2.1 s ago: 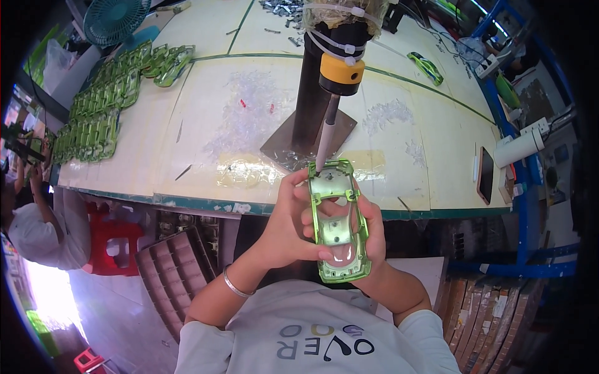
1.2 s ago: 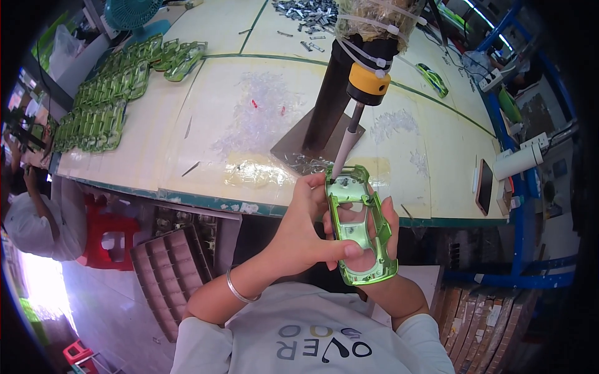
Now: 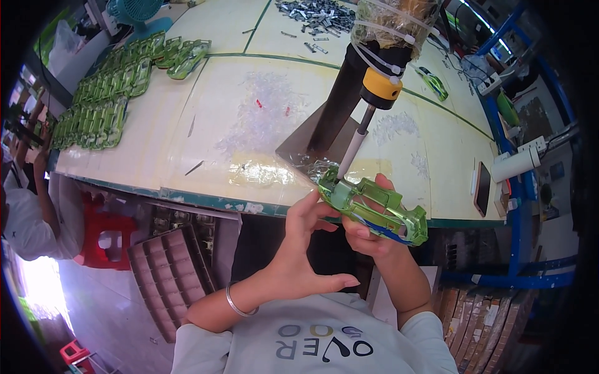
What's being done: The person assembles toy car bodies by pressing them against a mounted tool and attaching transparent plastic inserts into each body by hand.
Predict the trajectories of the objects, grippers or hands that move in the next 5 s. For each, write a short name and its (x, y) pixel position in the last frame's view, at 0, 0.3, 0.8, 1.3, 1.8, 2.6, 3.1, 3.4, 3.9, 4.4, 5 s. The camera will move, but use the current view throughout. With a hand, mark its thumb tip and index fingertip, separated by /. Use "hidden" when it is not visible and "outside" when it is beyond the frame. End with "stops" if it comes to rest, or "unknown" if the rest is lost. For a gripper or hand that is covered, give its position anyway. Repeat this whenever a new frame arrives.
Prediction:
green toy car body: (373, 207) (374, 207) (368, 231) (433, 114) (433, 79) stops
green toy car body: (117, 122) (117, 122) (117, 122) (117, 122) (117, 122) (285, 255) (319, 280) (321, 273) (335, 263) (339, 270) (322, 257)
left hand: (353, 281)/(318, 187) (354, 285)/(319, 189) (332, 272)/(319, 219) (456, 338)/(481, 313) (154, 142)/(141, 122) (261, 224)/(263, 230) (214, 144)/(211, 144) (195, 155)/(191, 155) (209, 146)/(213, 135) (206, 137)/(208, 124) (237, 227)/(245, 206)
right hand: (380, 174)/(341, 187) (379, 176)/(345, 185) (388, 202)/(356, 211) (437, 124)/(443, 111) (428, 94)/(429, 82) (283, 289)/(285, 238) (333, 274)/(303, 264) (337, 266)/(305, 259) (346, 252)/(314, 250) (352, 262)/(321, 260) (319, 290)/(313, 242)

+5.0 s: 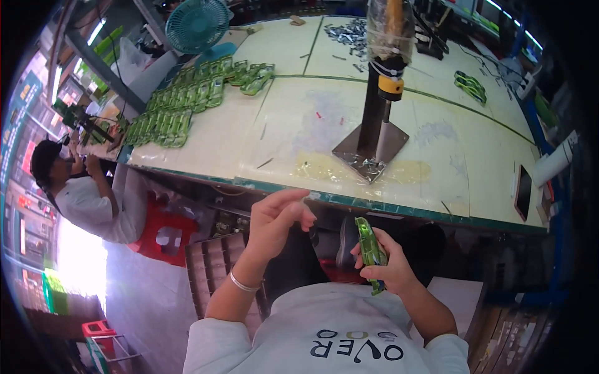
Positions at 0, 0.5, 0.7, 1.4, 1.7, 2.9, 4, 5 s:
green toy car body: (371, 253) (364, 250) (361, 251) (350, 253) (350, 265) (368, 263) (371, 251) (390, 222)
left hand: (300, 205)/(307, 191) (350, 251)/(356, 232) (348, 253)/(357, 234) (347, 249)/(345, 231) (339, 237)/(354, 236) (362, 246)/(374, 246) (370, 243)/(377, 239) (384, 237)/(376, 181)
right hand: (363, 274)/(363, 232) (361, 265)/(377, 221) (360, 266)/(375, 222) (360, 265)/(375, 225) (423, 208)/(428, 194) (437, 201)/(437, 202) (386, 249)/(393, 221) (412, 193)/(379, 185)

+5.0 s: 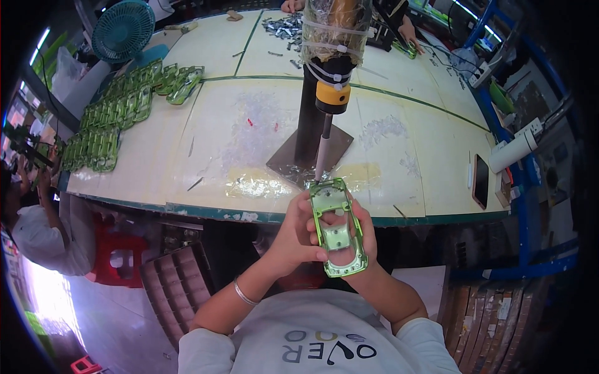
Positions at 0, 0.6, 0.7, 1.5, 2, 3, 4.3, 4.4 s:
green toy car body: (337, 227) (287, 230) (268, 244) outside hidden (440, 276) (318, 251) (363, 231)
left hand: (330, 259)/(316, 191) (334, 246)/(313, 180) (335, 244)/(313, 179) (338, 242)/(314, 179) (347, 239)/(321, 180) (337, 262)/(299, 191) (336, 275)/(300, 201) (332, 274)/(298, 203)
right hand: (358, 201)/(319, 195) (366, 190)/(315, 188) (365, 190)/(316, 187) (364, 193)/(319, 190) (377, 191)/(327, 191) (359, 180)/(325, 190) (358, 189)/(326, 204) (355, 192)/(324, 208)

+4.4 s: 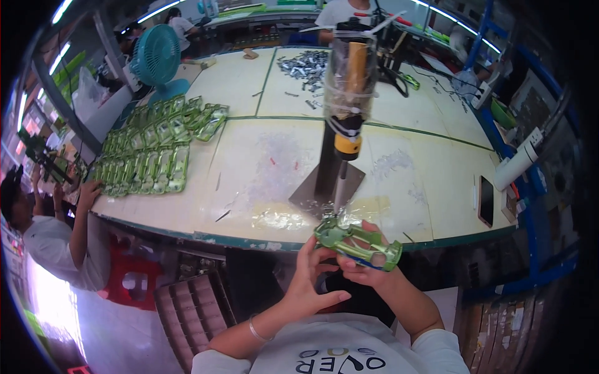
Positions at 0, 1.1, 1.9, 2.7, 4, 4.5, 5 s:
green toy car body: (358, 244) (441, 150) stops
green toy car body: (212, 122) (212, 122) (212, 122) (212, 122) (212, 122) (214, 116) (232, 119)
teal desk fan: (157, 60) (157, 60) (179, 43) (155, 65) (161, 57) stops
left hand: (347, 295)/(315, 234) (156, 172)/(159, 173) (179, 83)/(169, 80) (123, 82)/(133, 77) (194, 121)/(190, 118) (216, 133)/(217, 133) (231, 134)/(223, 134)
right hand: (366, 222)/(339, 238) (447, 164)/(452, 151) (158, 70)/(168, 60) (212, 112)/(216, 109) (467, 209)/(470, 209) (457, 209)/(463, 205) (453, 207)/(460, 202)

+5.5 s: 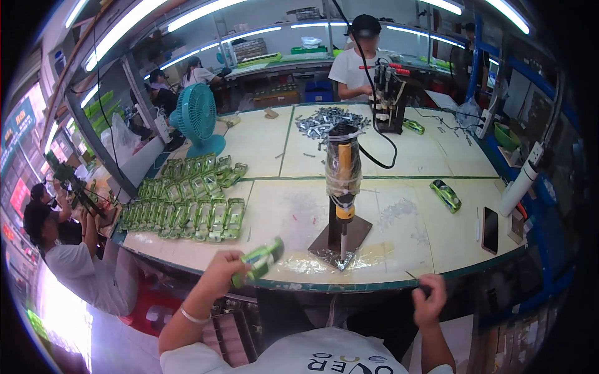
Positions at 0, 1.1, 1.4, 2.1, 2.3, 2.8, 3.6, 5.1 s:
green toy car body: (258, 262) (441, 274) (435, 278) (419, 290) (415, 290) (389, 304) (383, 307) (334, 332)
small transparent plastic insert: hidden hidden hidden (273, 258) (260, 261) (270, 281) (295, 289) hidden
left hand: (249, 267)/(251, 267) (274, 249)/(274, 243) (272, 244)/(270, 243) (274, 258)/(272, 258) (260, 262)/(257, 262) (267, 282)/(267, 275) (292, 296)/(289, 286) (317, 296)/(318, 292)
right hand: (415, 291)/(422, 282) (433, 280)/(442, 264) unknown

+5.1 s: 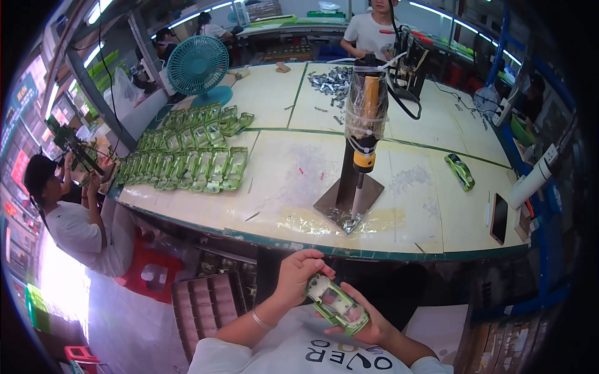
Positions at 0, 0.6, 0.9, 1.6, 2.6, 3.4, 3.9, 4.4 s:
green toy car body: (336, 304) (360, 283) (373, 274) (373, 272) (442, 237) hidden hidden hidden
small transparent plastic insert: hidden (337, 278) (350, 273) (354, 271) hidden hidden hidden hidden
left hand: (321, 261)/(322, 256) (338, 284)/(341, 269) (352, 285)/(354, 265) (350, 288)/(356, 270) (284, 223)/(282, 221) (203, 99)/(194, 100) (212, 90)/(203, 92) (204, 88)/(198, 90)
right hand: (367, 321)/(342, 283) (356, 307)/(370, 266) (368, 296)/(384, 258) (369, 294)/(381, 257) (425, 257)/(449, 227) (468, 247)/(480, 242) (476, 259)/(473, 261) (473, 264)/(475, 263)

